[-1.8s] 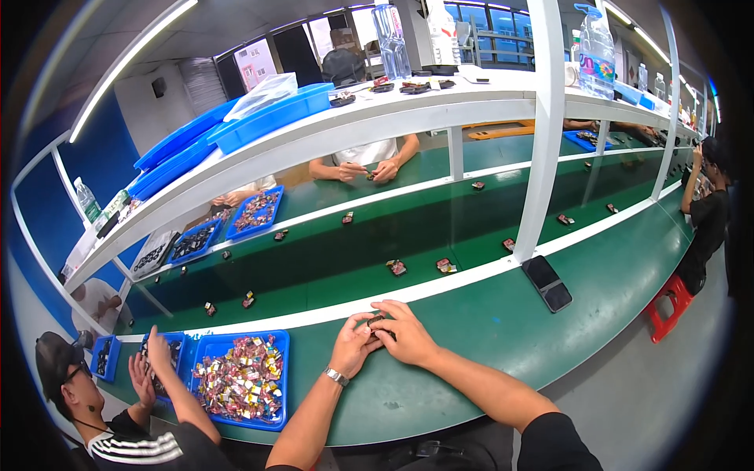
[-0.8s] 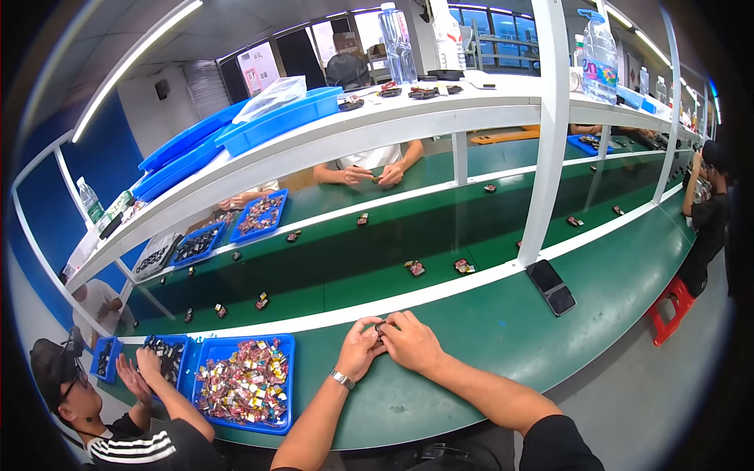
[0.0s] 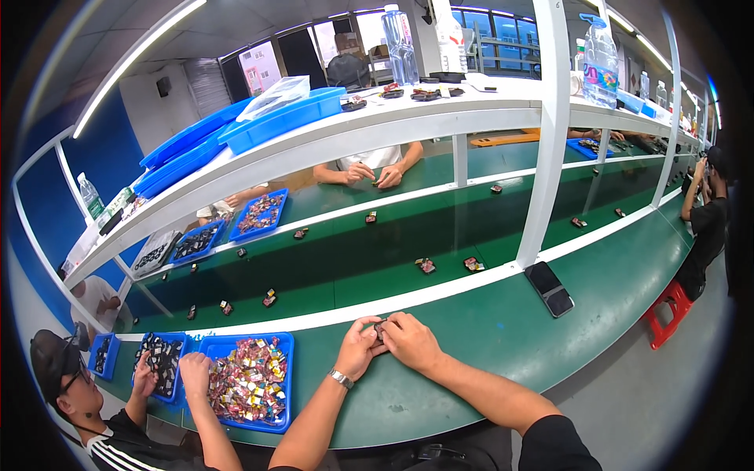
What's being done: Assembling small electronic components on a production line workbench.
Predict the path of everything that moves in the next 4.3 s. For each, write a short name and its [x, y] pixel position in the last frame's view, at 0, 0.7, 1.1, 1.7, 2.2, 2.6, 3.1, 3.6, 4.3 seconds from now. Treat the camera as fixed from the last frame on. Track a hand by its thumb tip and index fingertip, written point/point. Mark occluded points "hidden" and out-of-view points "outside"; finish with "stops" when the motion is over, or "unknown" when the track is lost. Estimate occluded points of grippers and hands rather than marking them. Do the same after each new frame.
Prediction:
small black wired electronic module: [379, 331] [383, 331] [388, 334] [383, 296] [394, 273] stops
small black wired electronic module: [425, 265] [425, 265] [425, 265] [425, 265] [452, 254] [432, 272] [341, 345] [342, 330] [344, 331]
left hand: [375, 332]/[378, 321] [378, 331]/[380, 321] [378, 333]/[379, 321] [367, 325]/[360, 308] [376, 331]/[380, 325] stops
right hand: [387, 335]/[387, 329] [388, 338]/[386, 329] [389, 338]/[387, 331] [381, 300]/[380, 285] [451, 269]/[466, 247] [427, 285]/[433, 253] [392, 342]/[374, 313] [387, 338]/[383, 329] [382, 342]/[380, 335]

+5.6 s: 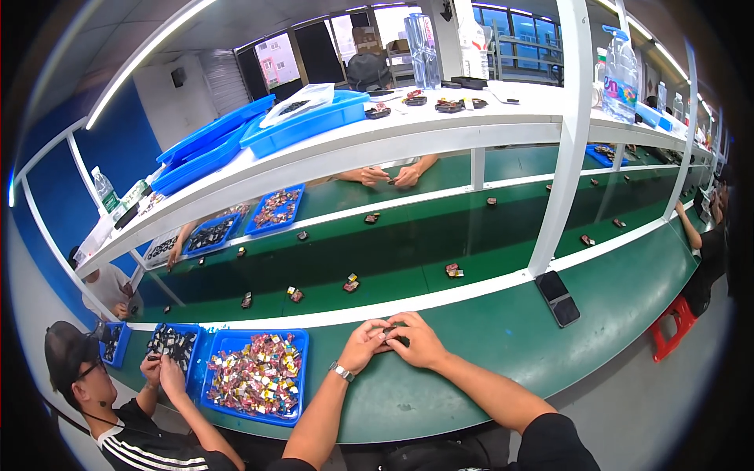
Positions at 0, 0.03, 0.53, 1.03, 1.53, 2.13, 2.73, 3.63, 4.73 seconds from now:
small black wired electronic module: [388, 334] [388, 334] [388, 335] [388, 334] [387, 334] [386, 331] [385, 332] [391, 335] [478, 274]
small black wired electronic module: [351, 284] [351, 284] [351, 284] [351, 284] [351, 284] [351, 284] [351, 284] [351, 284] [345, 334]
left hand: [383, 334]/[388, 326] [383, 334]/[388, 326] [382, 333]/[387, 325] [379, 332]/[382, 324] [380, 333]/[383, 325] [381, 329]/[384, 321] [381, 330]/[383, 321] [384, 332]/[384, 323] [380, 321]/[381, 311]
right hand: [392, 341]/[391, 337] [392, 341]/[392, 337] [391, 340]/[389, 334] [390, 339]/[385, 333] [391, 339]/[385, 334] [393, 335]/[391, 331] [391, 336]/[389, 330] [393, 330]/[389, 320] [389, 321]/[396, 292]

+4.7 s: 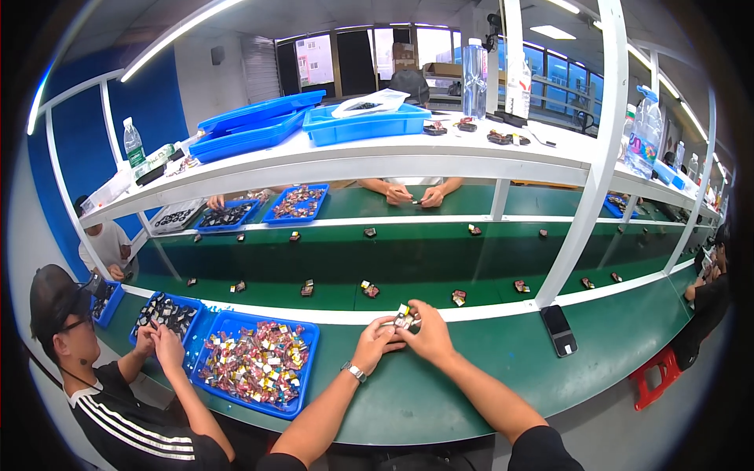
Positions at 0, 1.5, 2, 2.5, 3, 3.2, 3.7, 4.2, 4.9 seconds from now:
small black wired electronic module: [406, 319] [412, 332] [415, 332] [418, 333] [418, 332] [415, 338] [411, 337] [410, 344] [420, 332]
left hand: [391, 328]/[393, 318] [389, 335]/[395, 327] [393, 341]/[399, 328] [392, 339]/[397, 331] [391, 338]/[397, 330] [391, 341]/[395, 334] [391, 334]/[397, 325] stops
right hand: [401, 329]/[412, 302] [404, 345]/[400, 335] [403, 346]/[401, 339] [404, 346]/[403, 341] [400, 345]/[397, 339] [398, 349]/[396, 344] [400, 340]/[397, 335] stops

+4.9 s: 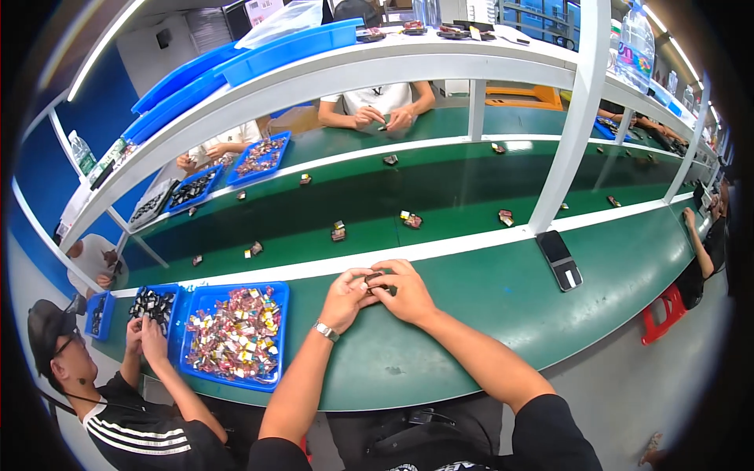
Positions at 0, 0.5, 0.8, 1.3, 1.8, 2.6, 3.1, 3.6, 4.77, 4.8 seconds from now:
small black wired electronic module: [372, 284] [369, 278] [363, 285] [359, 284] [358, 281] [482, 231] [554, 199] stops
small black wired electronic module: [411, 220] [411, 220] [411, 220] [411, 220] [411, 220] [444, 213] [368, 301] [372, 292] stops
right hand: [378, 291]/[373, 284] [369, 291]/[362, 283] [373, 283]/[372, 277] [373, 288]/[373, 282] [367, 287]/[366, 276] [444, 223]/[452, 202] [387, 303]/[363, 271] [379, 286]/[376, 278] [383, 293]/[381, 289] [383, 293]/[382, 289]

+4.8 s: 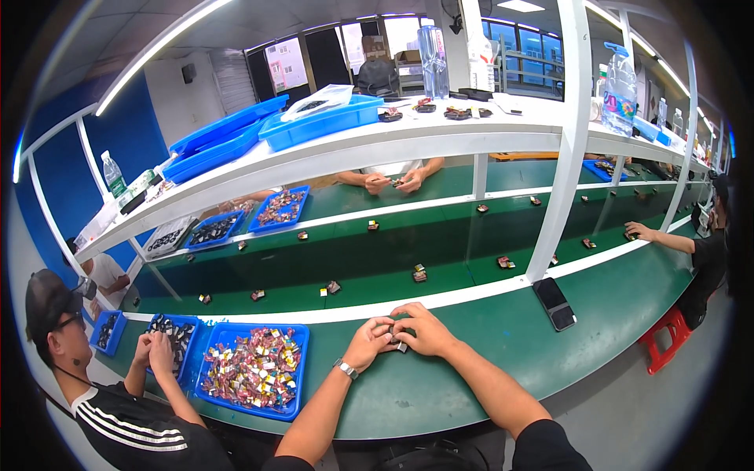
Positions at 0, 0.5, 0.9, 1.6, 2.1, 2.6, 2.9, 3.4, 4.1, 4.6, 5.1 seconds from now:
small black wired electronic module: [396, 334] [400, 332] [403, 331] [402, 326] [402, 324] [408, 324] [408, 321] [411, 319] [422, 311] stops

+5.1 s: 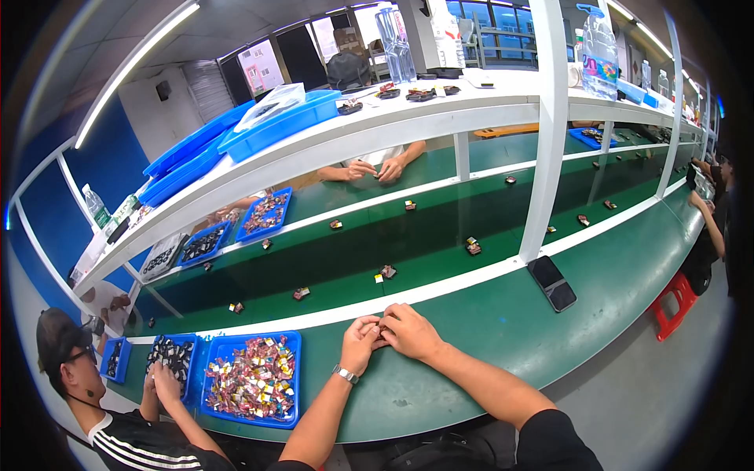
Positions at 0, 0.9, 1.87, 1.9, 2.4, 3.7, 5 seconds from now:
small black wired electronic module: [381, 329] [375, 333] [425, 270] stops
small black wired electronic module: [472, 246] [472, 246] [480, 233] [480, 232] [417, 293] [363, 338] [363, 329]
right hand: [385, 332]/[385, 325] [387, 330]/[388, 326] [464, 248]/[473, 240] [473, 242]/[483, 233] [436, 298]/[429, 278] [386, 337]/[385, 333] [386, 334]/[385, 330]

